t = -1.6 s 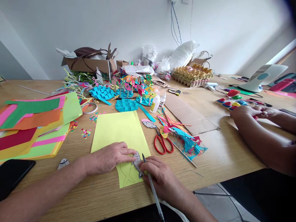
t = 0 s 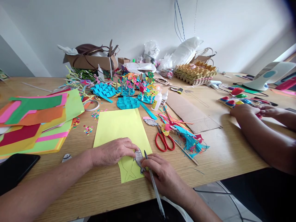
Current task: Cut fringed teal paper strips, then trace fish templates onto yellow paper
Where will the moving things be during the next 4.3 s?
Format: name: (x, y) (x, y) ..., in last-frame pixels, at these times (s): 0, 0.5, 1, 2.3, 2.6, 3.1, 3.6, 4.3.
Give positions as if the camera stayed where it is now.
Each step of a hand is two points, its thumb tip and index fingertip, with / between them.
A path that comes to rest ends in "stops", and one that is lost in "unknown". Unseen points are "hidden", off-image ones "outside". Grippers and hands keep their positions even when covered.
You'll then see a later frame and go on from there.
clear ballpoint pen: (154, 184) (156, 167) (154, 166) (152, 149) stops
left hand: (129, 154)/(138, 160) (131, 159)/(137, 160) (131, 184)/(145, 176) (134, 178)/(144, 166) stops
right hand: (145, 171)/(142, 172) (145, 153)/(142, 157) (144, 156)/(141, 158) (139, 158)/(137, 160) stops

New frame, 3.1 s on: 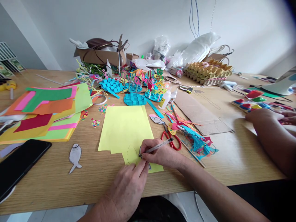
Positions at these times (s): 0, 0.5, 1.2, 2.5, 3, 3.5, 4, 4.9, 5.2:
clear ballpoint pen: (156, 147) (156, 148) (157, 147) (156, 145) (157, 144) (158, 142) (163, 141) (164, 154) (164, 153)
left hand: (138, 173)/(149, 163) (138, 174)/(149, 164) (138, 174)/(148, 164) (139, 172)/(148, 164) (141, 171)/(148, 164) (142, 167)/(149, 160) stops
right hand: (145, 156)/(143, 157) (145, 156)/(143, 157) (145, 155)/(142, 155) (146, 153)/(143, 153) (146, 151)/(143, 151) (147, 148)/(145, 148) (148, 144)/(147, 144) (148, 147)/(147, 147) (149, 147)/(147, 148)

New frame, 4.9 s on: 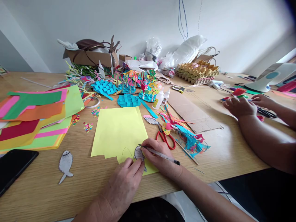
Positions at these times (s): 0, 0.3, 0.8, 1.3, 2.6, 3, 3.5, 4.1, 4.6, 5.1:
clear ballpoint pen: (159, 154) (159, 154) (156, 146) (154, 145) (155, 144) (156, 144) (158, 147) (160, 150) (158, 147) (159, 150)
left hand: (137, 170)/(144, 161) (138, 169)/(144, 161) (137, 167)/(143, 161) (136, 165)/(143, 156) stops

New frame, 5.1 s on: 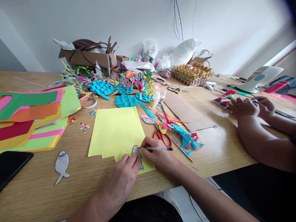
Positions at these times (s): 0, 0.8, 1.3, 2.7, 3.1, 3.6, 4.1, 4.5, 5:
clear ballpoint pen: (156, 149) (159, 155) (161, 158) (163, 162) (163, 162) (162, 160) (164, 159) (162, 160) (162, 163)
right hand: (144, 148)/(142, 150) (147, 154)/(144, 156) (147, 156)/(146, 158) (149, 159)/(148, 162) (148, 160)/(147, 162) (148, 159)/(146, 161) (148, 158)/(148, 160) (147, 158)/(147, 161) (147, 160)/(146, 163)

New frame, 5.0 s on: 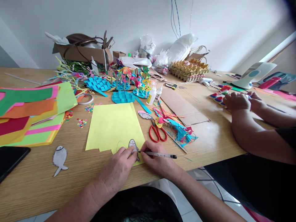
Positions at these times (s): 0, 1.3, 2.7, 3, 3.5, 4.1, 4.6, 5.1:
clear ballpoint pen: (157, 154) (158, 156) (162, 165) (162, 165) (162, 166) (159, 163) stops
left hand: (129, 158)/(137, 153) (129, 158)/(137, 157) (127, 161)/(137, 160) (127, 161)/(137, 159) (128, 160)/(137, 160) (127, 160)/(138, 159) stops
right hand: (143, 153)/(142, 155) (144, 154)/(143, 157) (147, 163)/(147, 166) (146, 164)/(147, 167) (145, 164)/(145, 167) (144, 162)/(143, 165) stops

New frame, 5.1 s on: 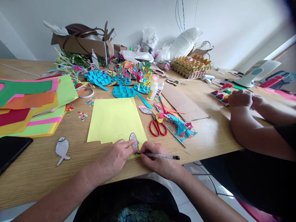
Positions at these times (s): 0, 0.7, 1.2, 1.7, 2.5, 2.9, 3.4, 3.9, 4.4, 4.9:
clear ballpoint pen: (159, 156) (158, 155) (156, 156) (158, 153) (161, 152) (165, 147) (155, 148) (155, 149) (155, 147) (155, 146)
left hand: (128, 151)/(139, 150) (129, 151)/(139, 150) (129, 150)/(139, 151) (128, 151)/(140, 150) (128, 150)/(140, 149) (127, 149)/(138, 150) (131, 149)/(134, 154) (127, 147)/(135, 153) (126, 148)/(137, 152) (125, 145)/(133, 148)
right hand: (143, 155)/(143, 157) (142, 156)/(141, 158) (141, 156)/(141, 159) (141, 155)/(141, 157) (143, 152)/(143, 155) (145, 143)/(146, 146) (141, 152)/(139, 154) (141, 153)/(139, 155) (142, 151)/(139, 153) (142, 149)/(139, 151)

